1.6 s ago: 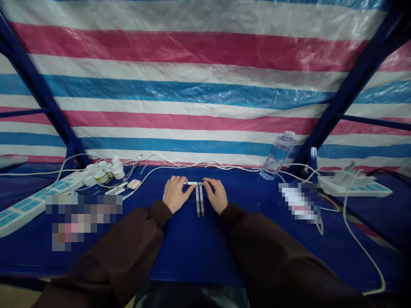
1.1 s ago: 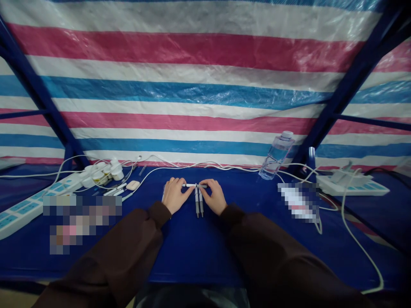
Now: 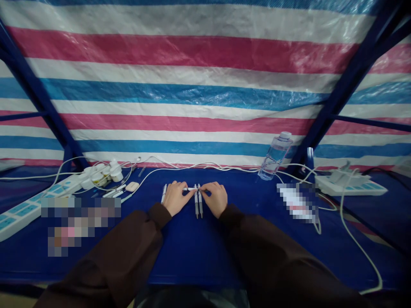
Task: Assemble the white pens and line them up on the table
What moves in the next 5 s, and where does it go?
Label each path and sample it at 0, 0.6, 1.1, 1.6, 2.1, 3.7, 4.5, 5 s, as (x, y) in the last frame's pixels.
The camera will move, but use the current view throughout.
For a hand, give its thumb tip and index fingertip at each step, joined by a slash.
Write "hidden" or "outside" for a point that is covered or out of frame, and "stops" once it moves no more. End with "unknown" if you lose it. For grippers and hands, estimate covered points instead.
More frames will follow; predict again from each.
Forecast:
white pen with grey grip: (193, 189) (192, 189) (192, 189) (187, 183) (180, 181) hidden (187, 184) (192, 188)
grey pen tip section with refill: hidden hidden hidden (207, 185) (212, 180) (210, 177) (203, 184) hidden
left hand: (195, 190)/(187, 193) (193, 188)/(185, 193) (196, 190)/(187, 194) (187, 184)/(185, 186) (184, 178)/(186, 183) unknown
right hand: (203, 190)/(200, 191) (202, 190)/(196, 188) (204, 189)/(198, 187) (212, 189)/(207, 187) (207, 184)/(210, 178) (210, 182)/(208, 178) (207, 187)/(201, 184) (198, 191)/(196, 188)

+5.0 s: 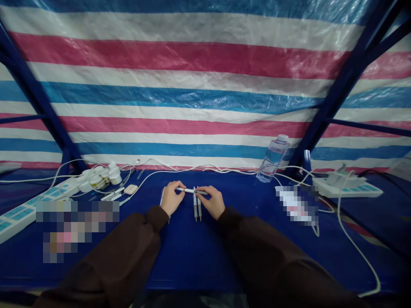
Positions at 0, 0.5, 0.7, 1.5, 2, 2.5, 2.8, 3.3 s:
right hand: (197, 194)/(195, 191) (196, 194)/(194, 191) (195, 193)/(194, 192) (203, 186)/(203, 196) (205, 186)/(208, 198) stops

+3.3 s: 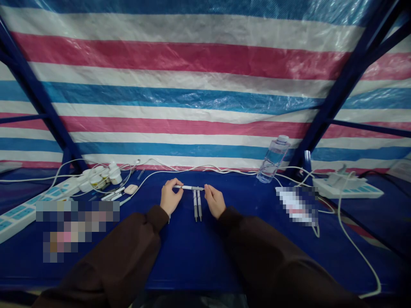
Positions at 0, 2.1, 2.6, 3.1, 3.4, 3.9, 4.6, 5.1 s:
white pen with grey grip: (191, 187) (183, 189) (183, 188) (182, 190) (184, 191) (185, 191) (188, 203) (189, 203)
left hand: (180, 188)/(182, 187) (182, 179)/(176, 170) (182, 178)/(174, 168) (181, 178)/(175, 171) (182, 179)/(177, 171) (182, 180)/(179, 171) (187, 197)/(193, 197) (188, 197)/(194, 196)

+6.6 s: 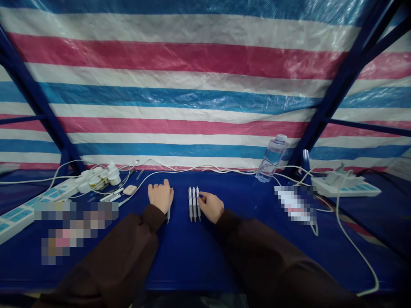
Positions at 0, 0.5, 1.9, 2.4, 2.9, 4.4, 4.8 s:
white pen with grey grip: (169, 214) (170, 204) (182, 184) (188, 186) stops
left hand: (172, 188)/(166, 186) (175, 193)/(170, 198) (176, 177)/(176, 182) (179, 182)/(178, 187) (181, 181)/(175, 199) (189, 189)/(184, 190) (189, 189)/(182, 192)
right hand: (199, 198)/(196, 196) (199, 198)/(196, 197) (198, 191)/(193, 200) (205, 186)/(203, 199) (209, 182)/(210, 203) (202, 187)/(198, 185) (200, 189)/(196, 187)

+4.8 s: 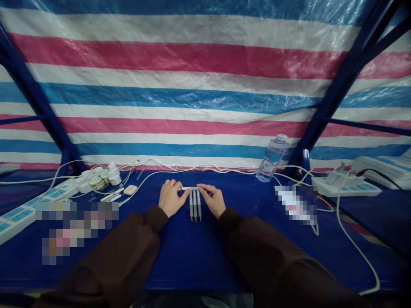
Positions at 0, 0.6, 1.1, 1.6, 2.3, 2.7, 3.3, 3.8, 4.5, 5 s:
left hand: (190, 189)/(182, 192) (191, 191)/(184, 192) (191, 191)/(182, 197) (192, 192)/(183, 198) (192, 191)/(182, 198) (192, 191)/(182, 197) (193, 192)/(185, 199) (191, 193)/(191, 192) (185, 192)/(186, 194) (185, 192)/(181, 196)
right hand: (201, 189)/(196, 186) (201, 192)/(195, 188) (199, 193)/(194, 193) (197, 195)/(195, 193) (197, 194)/(194, 192) (197, 194)/(193, 191) (201, 192)/(198, 194) (205, 190)/(201, 193) (207, 191)/(203, 192) (209, 189)/(199, 186)

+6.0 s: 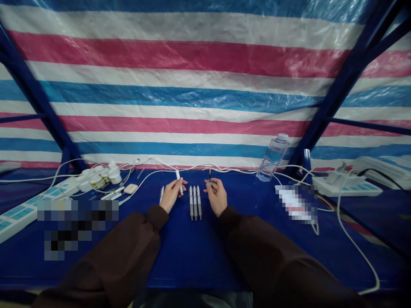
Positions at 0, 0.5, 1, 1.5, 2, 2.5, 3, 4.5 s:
white pen with grey grip: (179, 181) (179, 181) (179, 180) (184, 183) (184, 185) (189, 188) stops
grey pen tip section with refill: (210, 179) (210, 179) (208, 179) (204, 182) (202, 188) hidden hidden hidden
left hand: (182, 178)/(187, 184) (182, 178)/(187, 184) (182, 178)/(187, 184) (186, 184)/(185, 181) (180, 185)/(183, 181) (182, 188)/(186, 185) stops
right hand: (207, 183)/(210, 182) (206, 183)/(210, 182) (206, 184)/(209, 182) (205, 187)/(208, 185) (203, 189)/(201, 188) (199, 191)/(198, 190) (198, 192)/(197, 189) unknown

